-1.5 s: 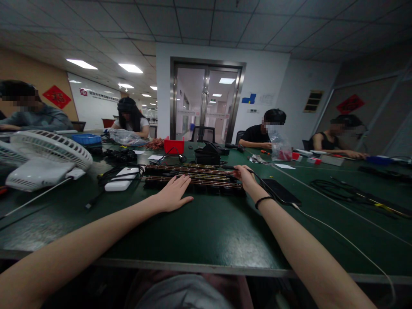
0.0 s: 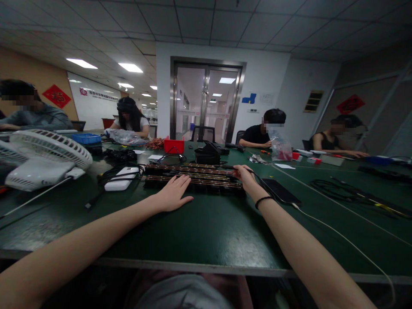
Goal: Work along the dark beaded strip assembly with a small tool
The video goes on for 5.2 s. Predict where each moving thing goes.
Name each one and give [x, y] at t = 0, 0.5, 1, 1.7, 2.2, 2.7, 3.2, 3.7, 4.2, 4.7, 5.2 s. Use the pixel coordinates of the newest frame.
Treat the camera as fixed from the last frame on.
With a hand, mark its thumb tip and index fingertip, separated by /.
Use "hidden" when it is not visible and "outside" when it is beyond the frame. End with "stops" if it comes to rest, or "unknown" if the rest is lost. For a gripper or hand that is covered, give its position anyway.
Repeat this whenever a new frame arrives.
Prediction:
right hand: [233, 167]/[238, 169] [232, 167]/[238, 169] [233, 167]/[238, 168] [234, 166]/[239, 168] [239, 164]/[240, 166] [237, 161]/[232, 160] [232, 165]/[227, 166] [232, 166]/[228, 166] stops

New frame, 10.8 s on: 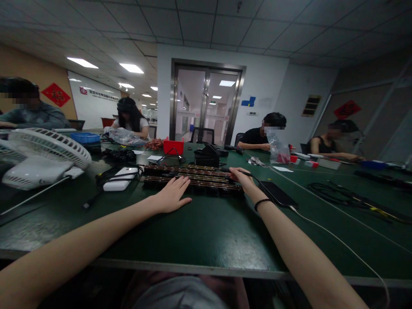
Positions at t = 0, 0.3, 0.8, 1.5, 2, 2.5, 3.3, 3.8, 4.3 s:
right hand: [229, 169]/[230, 171] [230, 169]/[232, 171] [231, 168]/[233, 171] [236, 168]/[240, 169] [234, 167]/[238, 169] [234, 167]/[239, 169] [232, 170]/[236, 171] stops

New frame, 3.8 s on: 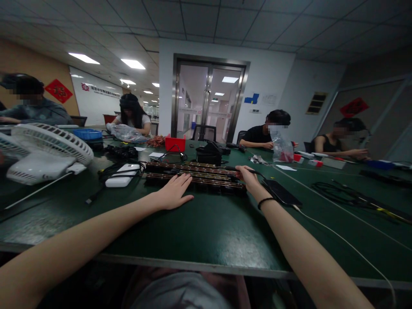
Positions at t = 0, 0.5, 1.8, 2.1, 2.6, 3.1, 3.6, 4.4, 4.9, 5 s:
left hand: [194, 196]/[193, 179] [194, 196]/[192, 179] [194, 196]/[192, 178] [193, 196]/[192, 179] [183, 167]/[178, 159] [140, 149]/[144, 153] [134, 149]/[141, 155] unknown
right hand: [234, 168]/[238, 169] [234, 168]/[239, 169] [235, 168]/[238, 170] [235, 168]/[238, 170] [234, 168]/[238, 169] [234, 167]/[239, 169] [234, 168]/[238, 169] [244, 162]/[248, 165] [240, 161]/[241, 162] [237, 161]/[236, 161]

